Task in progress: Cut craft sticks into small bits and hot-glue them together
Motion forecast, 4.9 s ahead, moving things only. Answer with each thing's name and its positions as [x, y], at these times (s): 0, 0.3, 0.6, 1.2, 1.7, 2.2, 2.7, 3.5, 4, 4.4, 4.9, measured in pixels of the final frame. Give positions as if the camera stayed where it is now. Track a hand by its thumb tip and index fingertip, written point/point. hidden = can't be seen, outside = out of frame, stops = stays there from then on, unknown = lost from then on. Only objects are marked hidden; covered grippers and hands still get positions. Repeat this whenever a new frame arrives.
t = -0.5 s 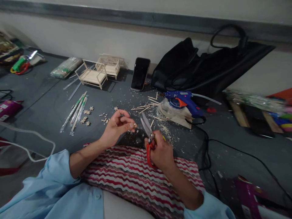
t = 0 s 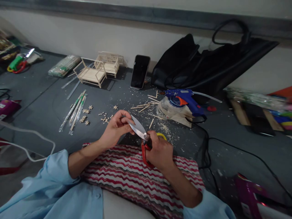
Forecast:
red and yellow handled scissors: [146, 137] [146, 138] [145, 139] [151, 133] [150, 135] stops
small wooden stick bit: hidden hidden hidden hidden hidden hidden [135, 96] [134, 121] stops
left hand: [135, 124]/[130, 118] [135, 124]/[130, 118] [135, 126]/[129, 118] [110, 117]/[114, 118] [114, 116]/[115, 119] [132, 94]/[134, 95] [134, 98]/[136, 99] [138, 118]/[134, 114] [138, 121]/[133, 114] stops

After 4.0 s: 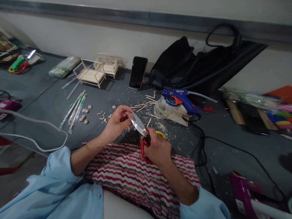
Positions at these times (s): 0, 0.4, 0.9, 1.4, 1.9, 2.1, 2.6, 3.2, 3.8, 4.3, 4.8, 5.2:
right hand: [145, 137]/[146, 131] [145, 137]/[147, 130] [145, 137]/[147, 131] [146, 140]/[146, 136] [148, 138]/[147, 132] [146, 139]/[146, 132] [146, 139]/[147, 134] [148, 140]/[146, 135] [147, 138]/[146, 132] [146, 139]/[146, 134] [146, 143]/[145, 138] [147, 139]/[146, 136]

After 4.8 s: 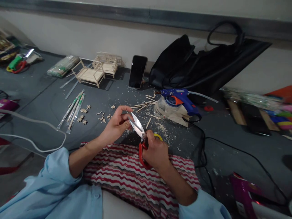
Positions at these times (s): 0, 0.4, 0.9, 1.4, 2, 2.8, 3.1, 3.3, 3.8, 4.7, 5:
small wooden stick bit: [130, 122] [134, 121] [130, 123] [130, 123] [132, 122] [100, 112] hidden hidden hidden hidden hidden
left hand: [134, 120]/[131, 112] [135, 119]/[132, 110] [135, 121]/[134, 111] [135, 121]/[133, 111] [134, 120]/[134, 113] [100, 111]/[103, 112] [101, 113]/[104, 108] [107, 116]/[111, 111] [139, 81]/[125, 64] [143, 76]/[129, 73] [143, 76]/[130, 72]
right hand: [145, 143]/[144, 138] [146, 140]/[146, 136] [146, 141]/[145, 135] [145, 142]/[144, 137] [145, 141]/[144, 136] [145, 139]/[145, 133] stops

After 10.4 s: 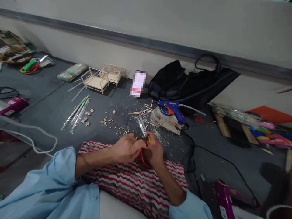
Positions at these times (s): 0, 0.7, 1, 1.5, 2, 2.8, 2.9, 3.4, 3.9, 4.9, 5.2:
red and yellow handled scissors: [146, 134] [148, 135] [151, 133] [152, 132] [165, 143] [175, 150] [174, 151] [174, 151] [175, 146] [178, 147] [184, 153]
red and white zigzag striped cloth: [133, 173] [133, 173] [133, 173] [133, 173] [133, 173] [130, 176] [130, 176] [130, 173] [131, 167] stops
small wooden stick bit: hidden hidden hidden hidden hidden hidden hidden hidden hidden [114, 114] [127, 130]
left hand: [139, 146]/[143, 148] [129, 125]/[132, 126] [121, 113]/[123, 112] [124, 117]/[125, 119] [103, 128]/[106, 127] [107, 151]/[113, 142] [107, 150]/[113, 142] [104, 154]/[111, 138] [107, 122]/[109, 120] [113, 118]/[114, 119] [127, 128]/[127, 128]
right hand: [144, 141]/[144, 133] [145, 140]/[145, 133] [147, 138]/[148, 132] [150, 137]/[152, 132] [163, 148]/[166, 142] [175, 158]/[183, 151] [171, 163]/[179, 153] [145, 171]/[150, 155] [169, 166]/[173, 155] [179, 156]/[181, 147] [183, 161]/[188, 152]

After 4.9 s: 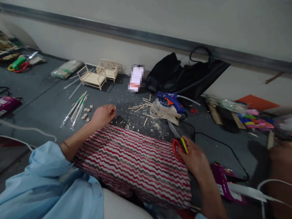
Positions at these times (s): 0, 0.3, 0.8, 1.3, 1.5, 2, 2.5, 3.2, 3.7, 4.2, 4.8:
red and yellow handled scissors: [177, 137] [184, 142] [149, 130] [144, 134] [144, 135] [144, 134] [143, 134] [141, 137] [147, 134] [147, 135] [143, 137]
small wooden stick bit: [115, 109] [131, 121] [133, 120] [129, 122] [129, 123] [129, 123] [129, 124] [128, 125] [134, 124] [134, 124] [131, 125]
left hand: [114, 112]/[115, 114] [131, 119]/[130, 120] [131, 119]/[131, 117] [132, 121]/[130, 117] [133, 122]/[130, 117] [134, 122]/[130, 117] [133, 122]/[129, 118] [134, 124]/[127, 119] [134, 122]/[134, 121] [134, 122]/[132, 121] [135, 126]/[132, 124]
right hand: [179, 145]/[180, 137] [183, 148]/[187, 140] [149, 136]/[149, 125] [141, 137]/[144, 129] [140, 138]/[143, 128] [141, 137]/[143, 128] [140, 137]/[143, 128] [139, 139]/[140, 132] [142, 135]/[145, 129] [143, 137]/[145, 131] [139, 140]/[142, 131]

